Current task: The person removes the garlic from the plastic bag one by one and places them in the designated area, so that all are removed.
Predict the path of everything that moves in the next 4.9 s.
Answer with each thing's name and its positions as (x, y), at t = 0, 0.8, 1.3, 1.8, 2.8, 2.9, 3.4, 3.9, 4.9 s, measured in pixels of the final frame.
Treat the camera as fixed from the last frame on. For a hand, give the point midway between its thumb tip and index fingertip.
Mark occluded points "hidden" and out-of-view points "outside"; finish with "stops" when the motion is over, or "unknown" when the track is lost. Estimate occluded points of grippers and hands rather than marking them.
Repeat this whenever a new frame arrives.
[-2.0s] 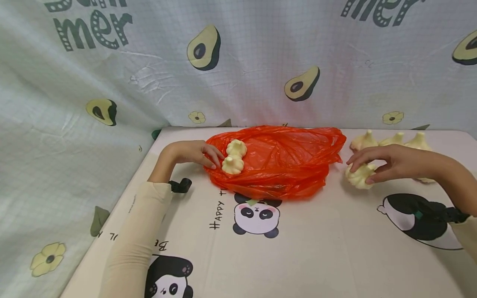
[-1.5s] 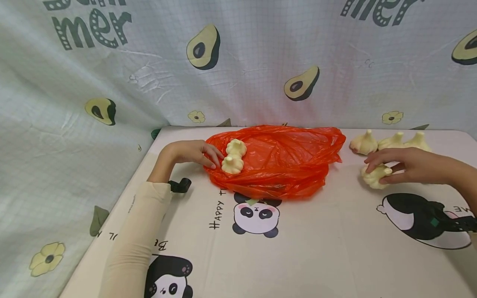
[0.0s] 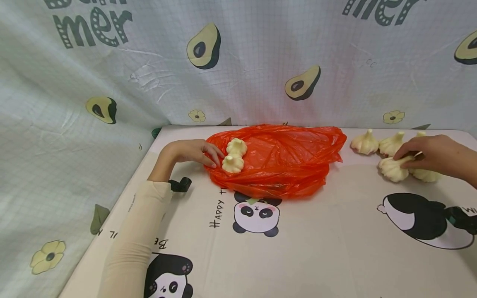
cream garlic bulb: (394, 169) (404, 168) stops
cream garlic bulb: (233, 164) (233, 164) (233, 164) (233, 164) (233, 164) (233, 164) (233, 164) (236, 166) (244, 159)
right hand: (395, 167) (379, 159) (353, 162) (329, 158) (267, 148) (261, 150) (231, 162) (232, 165) (240, 167)

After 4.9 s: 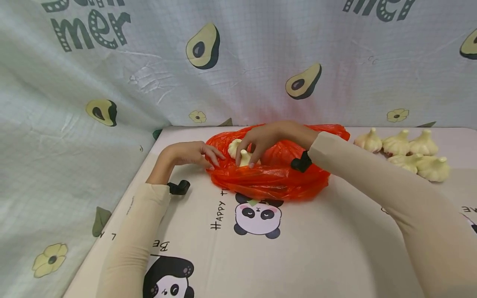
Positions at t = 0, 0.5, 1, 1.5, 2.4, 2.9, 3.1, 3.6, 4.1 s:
cream garlic bulb: (245, 160) (251, 161) (258, 150) (295, 145) (364, 159) (377, 162) stops
right hand: (241, 168) (245, 168) (251, 152) (289, 148) (359, 163) (374, 165) stops

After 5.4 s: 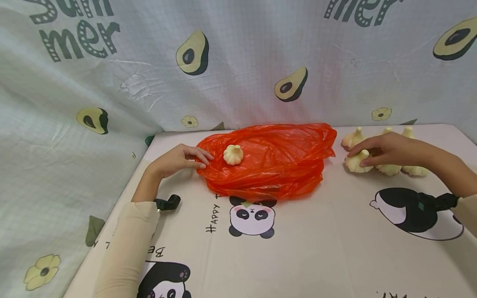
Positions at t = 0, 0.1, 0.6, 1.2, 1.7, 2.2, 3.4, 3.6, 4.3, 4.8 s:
right hand: (352, 163) (353, 163) (357, 159) (359, 155) (352, 152) (334, 155) (289, 151) (283, 151) (262, 146) (245, 144)

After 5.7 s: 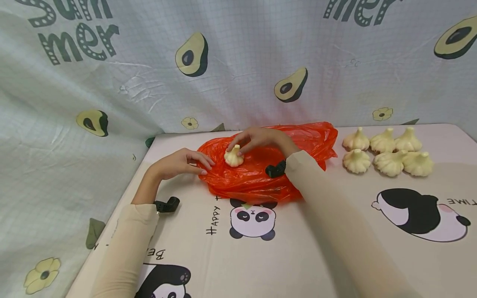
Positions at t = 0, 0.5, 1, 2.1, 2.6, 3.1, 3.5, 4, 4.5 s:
cream garlic bulb: (234, 156) (237, 151) (257, 146) (326, 166) (345, 178) (350, 178) (348, 179) (354, 178) (359, 177)
right hand: (230, 153) (231, 147) (251, 143) (325, 166) (345, 176) (347, 177) (346, 177) (349, 176) (356, 174)

